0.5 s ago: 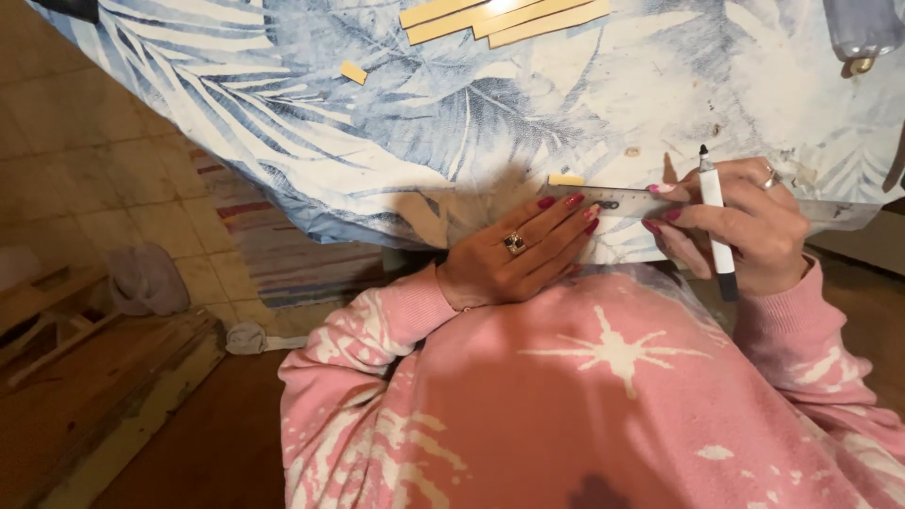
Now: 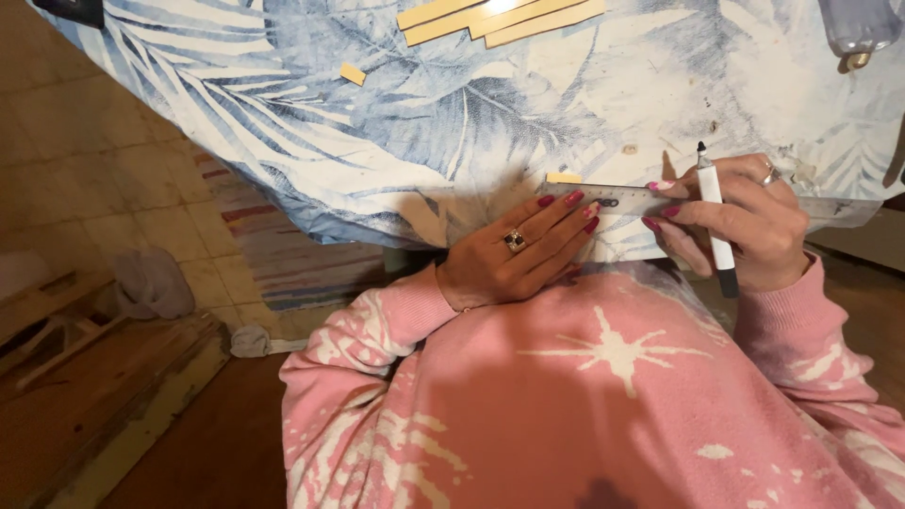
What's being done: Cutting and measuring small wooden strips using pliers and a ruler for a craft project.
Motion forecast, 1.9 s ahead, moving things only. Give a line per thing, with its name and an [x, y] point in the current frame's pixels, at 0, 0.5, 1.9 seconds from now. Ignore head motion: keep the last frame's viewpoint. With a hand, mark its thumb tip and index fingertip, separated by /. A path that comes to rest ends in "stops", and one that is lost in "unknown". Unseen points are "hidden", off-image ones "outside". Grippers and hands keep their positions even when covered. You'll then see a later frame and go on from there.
white marker with black cap: [715, 221] [714, 218] [680, 190]
right hand: [658, 216]/[675, 209] [656, 216]/[672, 205] [613, 176]/[623, 177]

